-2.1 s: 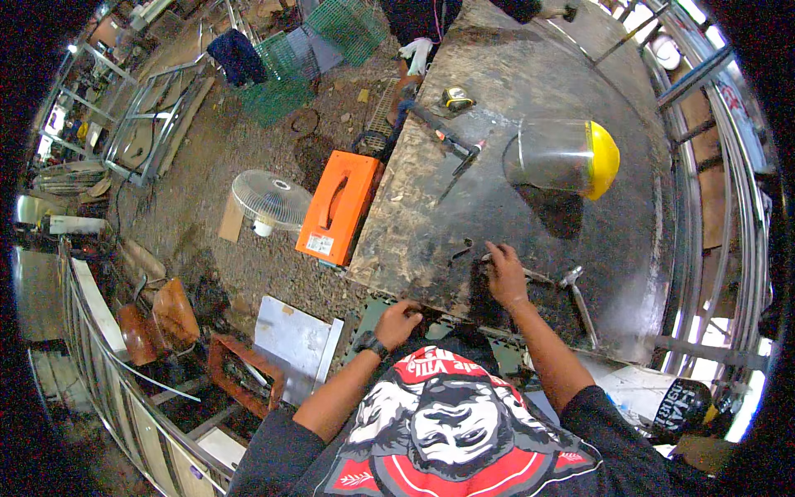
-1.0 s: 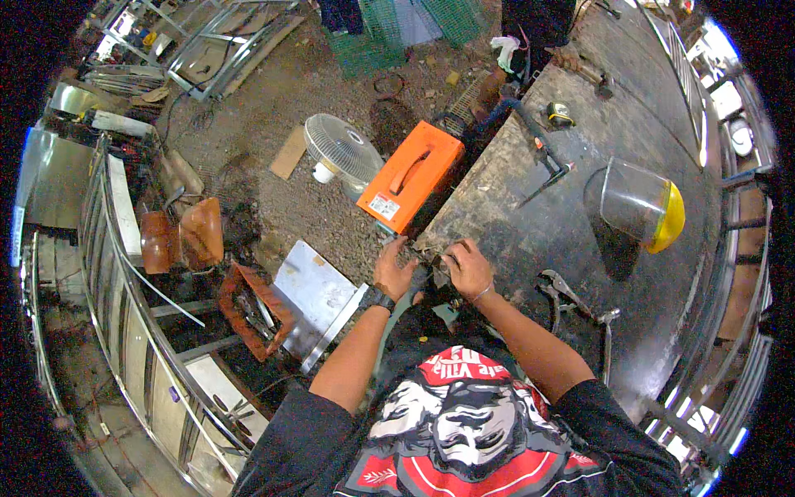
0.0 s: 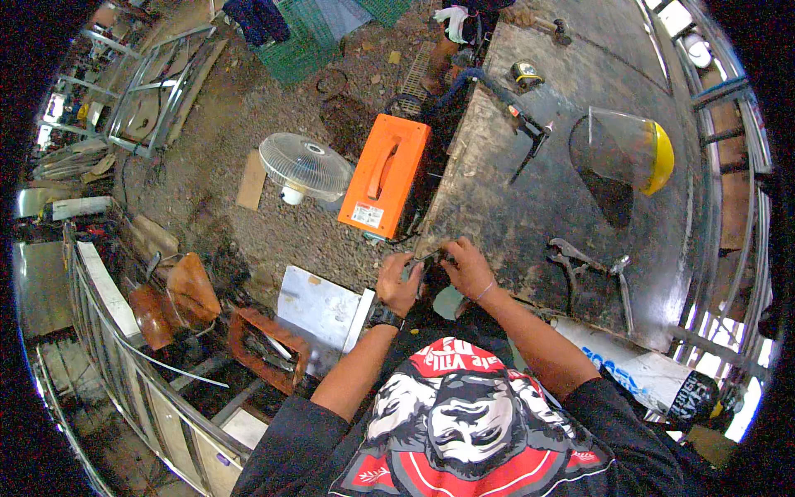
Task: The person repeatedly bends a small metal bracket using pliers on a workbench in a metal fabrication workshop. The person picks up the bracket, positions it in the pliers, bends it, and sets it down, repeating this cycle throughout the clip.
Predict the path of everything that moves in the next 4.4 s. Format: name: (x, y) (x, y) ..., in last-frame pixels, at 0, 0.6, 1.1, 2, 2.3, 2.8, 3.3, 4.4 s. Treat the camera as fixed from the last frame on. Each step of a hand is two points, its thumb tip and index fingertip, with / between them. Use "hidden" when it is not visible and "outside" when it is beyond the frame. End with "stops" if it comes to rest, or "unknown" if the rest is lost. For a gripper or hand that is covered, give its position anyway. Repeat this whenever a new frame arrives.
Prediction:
small bent metal bracket: (427, 255) (430, 256) (429, 256) (511, 245) (555, 251) (599, 250) (627, 266) (619, 274)
steel locking pliers: (571, 261) (571, 261) (571, 261) (571, 261) (564, 259) (674, 291) (659, 333) (641, 314)
left hand: (420, 266)/(410, 255) (420, 265)/(413, 252) (419, 266)/(412, 253) (508, 251)/(509, 249) (548, 261)/(546, 247) (586, 266)/(606, 249) (601, 282)/(631, 271) (596, 292)/(624, 283)
right hand: (445, 263)/(443, 248) (449, 264)/(444, 246) (447, 266)/(441, 247) (552, 276)/(577, 252) (549, 279)/(567, 255) (640, 312)/(618, 278) (608, 345)/(606, 325) (593, 331)/(591, 312)

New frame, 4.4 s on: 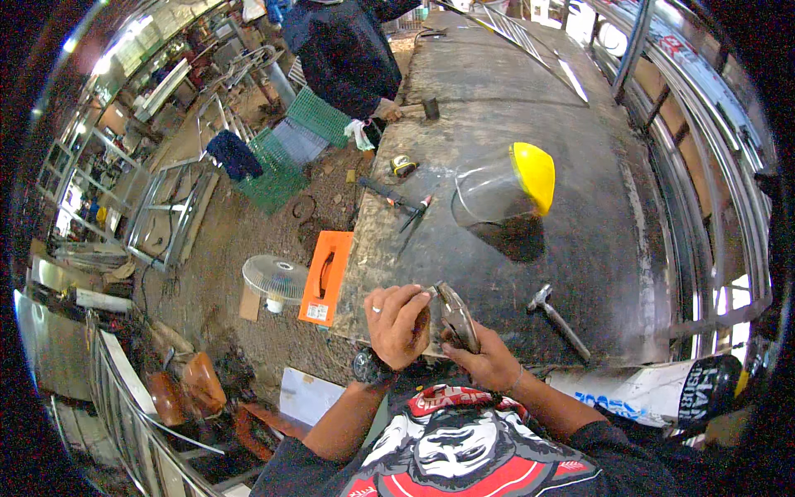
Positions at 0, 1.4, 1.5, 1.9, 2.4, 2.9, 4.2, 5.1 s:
small bent metal bracket: (432, 291) (431, 315) (427, 313) (428, 298) (443, 312) (443, 305) (442, 312) (416, 317)
steel locking pliers: (455, 318) (442, 347) (442, 346) (447, 330) (459, 340) (463, 339) (469, 345) (434, 328)
steel ball-peen hammer: (559, 321) (549, 296) (540, 299) (482, 309) (476, 309) (487, 300) (519, 299) (525, 312)
left hand: (422, 313)/(427, 295) (467, 371)/(460, 376) (466, 369)/(461, 374) (474, 356)/(469, 359) (479, 365)/(476, 361) (482, 365)/(481, 365) (484, 369)/(479, 375) (443, 372)/(436, 340)
right hand: (444, 352)/(444, 336) (546, 306)/(551, 293) (536, 296)/(536, 289) (487, 334)/(490, 298) (481, 330)/(486, 295) (490, 333)/(497, 293) (522, 318)/(527, 292) (439, 333)/(436, 317)

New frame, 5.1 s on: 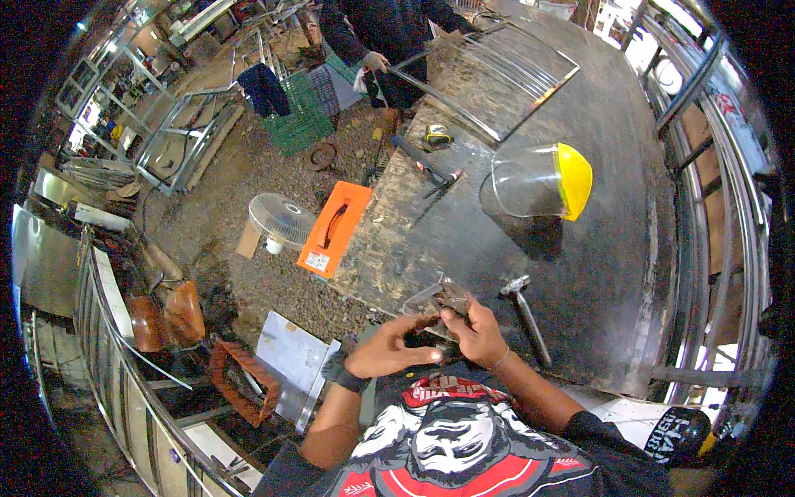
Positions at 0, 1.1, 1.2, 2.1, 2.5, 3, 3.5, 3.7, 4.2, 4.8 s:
small bent metal bracket: (422, 294) (361, 310) (359, 314) (395, 298) (399, 298) (430, 332) (398, 318) (384, 312) (348, 295) (344, 290)
steel locking pliers: (447, 311) (385, 327) (383, 331) (411, 314) (423, 317) (454, 303) (477, 296) stops
left hand: (440, 357)/(437, 322) (351, 331)/(380, 309) (348, 332)/(377, 313) (381, 300)/(383, 298) (402, 288)/(402, 298) (435, 338)/(431, 328) (423, 257)/(421, 238) (429, 258)/(427, 247) (350, 299)/(354, 296) (339, 295)/(339, 290)
right hand: (443, 316)/(442, 298) (370, 350)/(370, 335) (367, 355)/(368, 340) (409, 334)/(412, 309) (423, 348)/(424, 333) (457, 314)/(456, 315) (490, 314)/(491, 293) (479, 319)/(482, 301) (357, 306)/(356, 294) (351, 298)/(353, 289)

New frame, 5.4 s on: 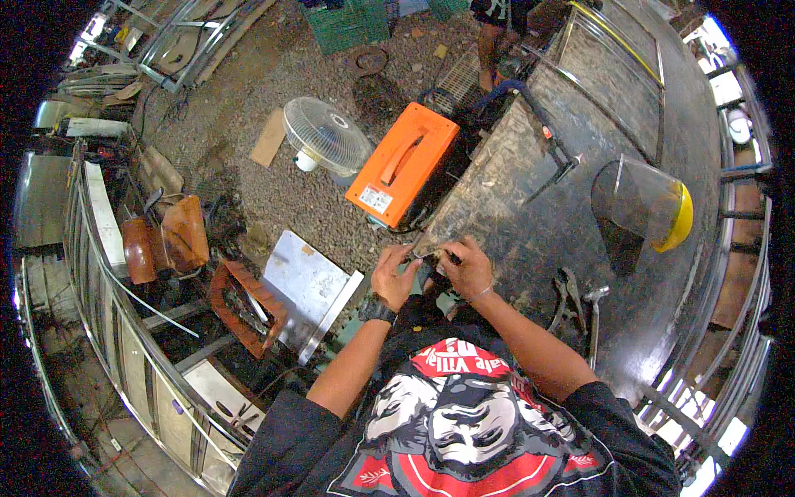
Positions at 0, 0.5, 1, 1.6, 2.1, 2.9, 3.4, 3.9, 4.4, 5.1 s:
right hand: (443, 259)/(445, 247) (438, 258)/(442, 249) (437, 258)/(441, 250) (442, 259)/(444, 246) (444, 269)/(441, 246) (438, 272)/(444, 255) (437, 268)/(437, 251) (441, 270)/(439, 248) (446, 275)/(454, 260) (445, 268)/(453, 257)

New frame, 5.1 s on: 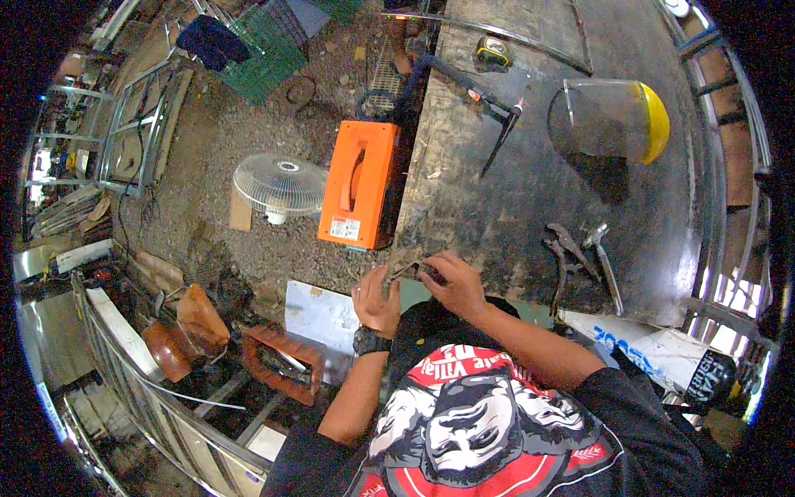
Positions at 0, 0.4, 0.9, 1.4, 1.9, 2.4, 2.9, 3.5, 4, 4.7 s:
small bent metal bracket: (409, 266) (492, 267) (551, 262) (577, 272) (624, 295) (625, 319) (606, 339) (605, 363) (603, 357) (548, 302)
steel locking pliers: (565, 253) (565, 253) (565, 253) (559, 268) (665, 352) (642, 355) (629, 364) (619, 379) (611, 369) (593, 313)
left hand: (393, 282)/(384, 268) (476, 265)/(486, 262) (535, 268)/(542, 260) (568, 270)/(572, 269) (618, 302)/(616, 298) (621, 331)/(619, 320) (617, 359)/(614, 345) (614, 389)/(611, 375) (612, 381)/(611, 372) (551, 313)/(547, 314)
right hand: (423, 275)/(428, 262) (502, 267)/(506, 255) (544, 276)/(571, 242) (549, 280)/(550, 274) (620, 379)/(610, 342) (607, 376)/(603, 338) (597, 382)/(604, 335) (584, 399)/(610, 348) (585, 395)/(605, 340) (585, 339)/(575, 303)

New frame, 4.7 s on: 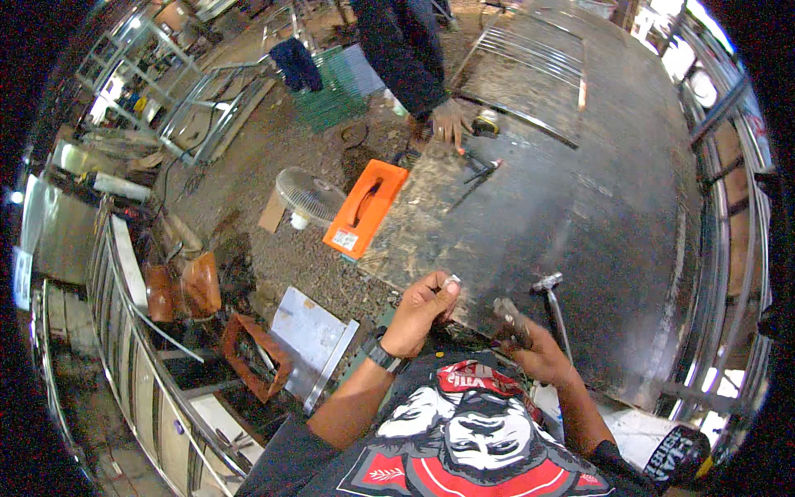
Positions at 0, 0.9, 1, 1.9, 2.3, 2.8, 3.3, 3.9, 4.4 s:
small bent metal bracket: (453, 281) (380, 268) stops
steel locking pliers: (512, 323) (491, 294) stops
left hand: (454, 289)/(454, 294) (379, 285)/(376, 275) (376, 283)/(373, 272) (371, 275)/(365, 263) stops
right hand: (505, 351)/(497, 312) (387, 283)/(389, 269) (386, 280)/(389, 268) (387, 276)/(393, 267) stops

